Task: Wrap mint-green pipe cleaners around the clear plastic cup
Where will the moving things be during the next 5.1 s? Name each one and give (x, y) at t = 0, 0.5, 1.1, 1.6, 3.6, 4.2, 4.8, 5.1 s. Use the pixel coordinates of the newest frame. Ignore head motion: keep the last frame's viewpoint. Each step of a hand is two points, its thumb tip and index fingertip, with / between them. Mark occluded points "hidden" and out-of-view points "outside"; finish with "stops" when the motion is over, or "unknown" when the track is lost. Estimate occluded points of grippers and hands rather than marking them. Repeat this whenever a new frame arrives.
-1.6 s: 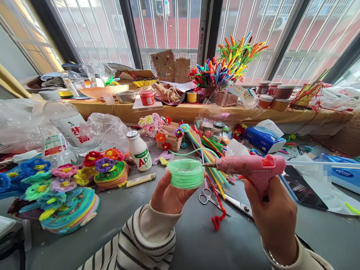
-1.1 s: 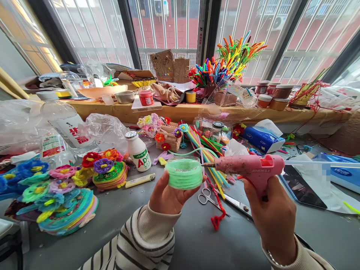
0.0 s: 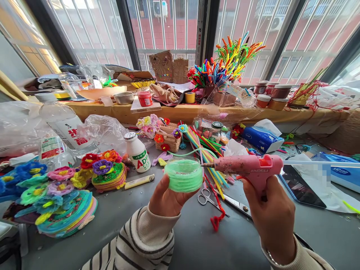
clear plastic cup wrapped in mint green: (184, 175) (184, 177) (138, 156) (124, 153) (160, 157) (169, 161) (172, 163) (170, 164)
pink hot glue gun: (251, 167) (252, 166) (250, 167) (199, 184) (192, 191) stops
mint-green pipe cleaner: (194, 151) (194, 151) (194, 151) (194, 151) (268, 176) (205, 160) (199, 170) (196, 174)
left hand: (168, 173)/(186, 163) (168, 177)/(187, 165) (114, 156)/(151, 144) (99, 155)/(134, 140) (150, 154)/(164, 150) (160, 157)/(169, 154) (163, 162)/(169, 155) (163, 162)/(170, 157)
right hand: (246, 180)/(255, 192) (245, 179)/(255, 191) (237, 173)/(249, 179) (209, 187)/(214, 179) (267, 141)/(273, 129) (204, 164)/(207, 171) (203, 178)/(200, 180) (200, 185)/(195, 185)

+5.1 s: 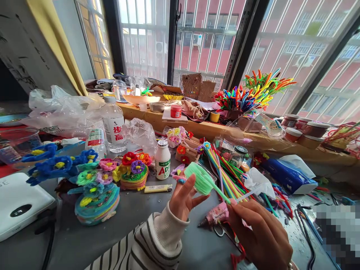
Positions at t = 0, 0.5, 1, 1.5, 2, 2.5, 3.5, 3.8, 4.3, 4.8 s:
mint-green pipe cleaner: (224, 197) (221, 200) (220, 200) (219, 201) (218, 201) (217, 201) (216, 201) (220, 200) (218, 198) (220, 196)
left hand: (195, 175)/(198, 171) (188, 172)/(196, 169) (193, 173)/(196, 172) (196, 177)/(198, 172) (201, 182)/(199, 171) (200, 182)/(197, 169) (198, 181)/(201, 175) (195, 179)/(200, 173) (195, 179)/(204, 175) (194, 179)/(206, 174)
right hand: (231, 211)/(229, 209) (227, 213)/(225, 212) (225, 212)/(223, 212) (223, 215)/(221, 211) (222, 215)/(219, 210) (221, 215)/(218, 210) (221, 209)/(220, 208) (222, 207)/(223, 201) (227, 204)/(225, 205) (233, 205)/(225, 199)

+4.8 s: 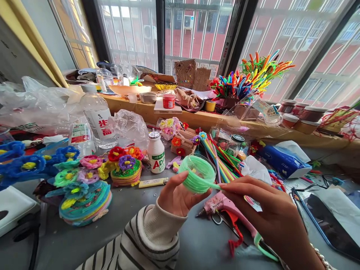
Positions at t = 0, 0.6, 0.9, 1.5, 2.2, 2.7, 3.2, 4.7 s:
clear plastic cup wrapped in mint green: (197, 174) (198, 175) (199, 175) (204, 179) (206, 182) (211, 187) (213, 195) (218, 208)
mint-green pipe cleaner: (217, 187) (218, 188) (218, 189) (221, 188) (227, 194) (232, 200) (232, 207) (280, 260)
left hand: (188, 171)/(201, 166) (189, 173)/(202, 167) (189, 173)/(203, 169) (191, 173)/(209, 172) (192, 176)/(213, 175) (194, 179)/(219, 179) (198, 186)/(222, 185) (201, 208)/(226, 195)
right hand: (230, 196)/(222, 191) (230, 197)/(227, 197) (231, 197)/(227, 199) (231, 192)/(226, 194) (230, 197)/(238, 200) (234, 202)/(242, 190) (234, 211)/(232, 209) (240, 225)/(239, 231)

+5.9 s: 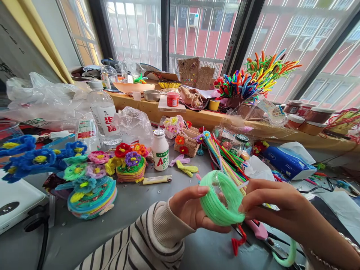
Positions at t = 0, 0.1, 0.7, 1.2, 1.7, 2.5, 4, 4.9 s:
clear plastic cup wrapped in mint green: (222, 198) (222, 199) (220, 200) (219, 187) (211, 185) (212, 186) (216, 202) (199, 172)
mint-green pipe cleaner: (288, 260) (288, 260) (287, 258) (285, 253) (278, 253) (281, 254) (247, 211) (255, 166)
left hand: (207, 190)/(231, 189) (207, 191)/(231, 189) (206, 191)/(230, 192) (215, 192)/(228, 183) (217, 186)/(221, 181) (212, 179)/(218, 178) (197, 179)/(232, 197) (191, 161)/(206, 166)
right hand: (244, 213)/(241, 218) (244, 214)/(241, 218) (243, 215)/(240, 220) (237, 196)/(235, 199) (226, 199)/(226, 201) (228, 201)/(226, 204) (247, 209)/(250, 215) (270, 169)/(263, 164)

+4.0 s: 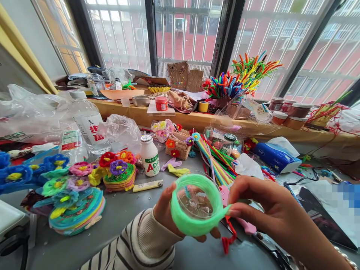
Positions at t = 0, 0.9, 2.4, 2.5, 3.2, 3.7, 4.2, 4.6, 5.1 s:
clear plastic cup wrapped in mint green: (197, 204) (187, 175) (175, 167) (176, 169) (183, 180) stops
pink hot glue gun: (228, 199) (228, 199) (243, 201) (262, 196) (263, 190) stops
mint-green pipe cleaner: (226, 210) (238, 165) (206, 169) (214, 175) (211, 196) (206, 195) (206, 195) (212, 197) (219, 197)
left hand: (178, 183)/(213, 197) (177, 165)/(195, 168) (163, 161)/(175, 156) (164, 162)/(177, 158) (171, 180)/(184, 168) stops
right hand: (226, 208)/(231, 213) (250, 166)/(245, 163) (249, 212)/(250, 199) (261, 206)/(264, 193) (243, 197)/(263, 213) (242, 199)/(261, 220) (246, 198)/(264, 222) stops

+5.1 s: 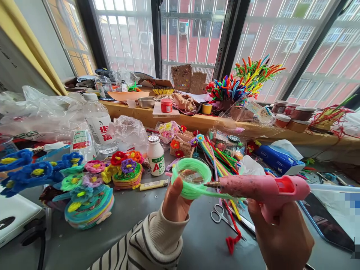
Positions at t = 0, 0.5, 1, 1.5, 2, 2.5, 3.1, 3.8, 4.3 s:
pink hot glue gun: (267, 191) (270, 191) (270, 189) (271, 189) (273, 189) (273, 187) (276, 187) stops
mint-green pipe cleaner: (226, 196) (230, 198) (233, 200) (234, 203) (236, 207) (239, 213) (241, 218) (242, 227) (240, 234)
left hand: (180, 176)/(193, 168) (180, 176)/(193, 168) (180, 175)/(194, 169) (180, 175)/(193, 168) (180, 175)/(194, 167) (180, 174)/(195, 168) (179, 173)/(201, 169) stops
right hand: (253, 197)/(269, 219) (254, 197)/(271, 219) (257, 197)/(273, 217) (257, 198)/(274, 217) (259, 197)/(275, 217) (261, 198)/(276, 219) (263, 198)/(276, 218) (265, 197)/(278, 217) (265, 197)/(276, 213)

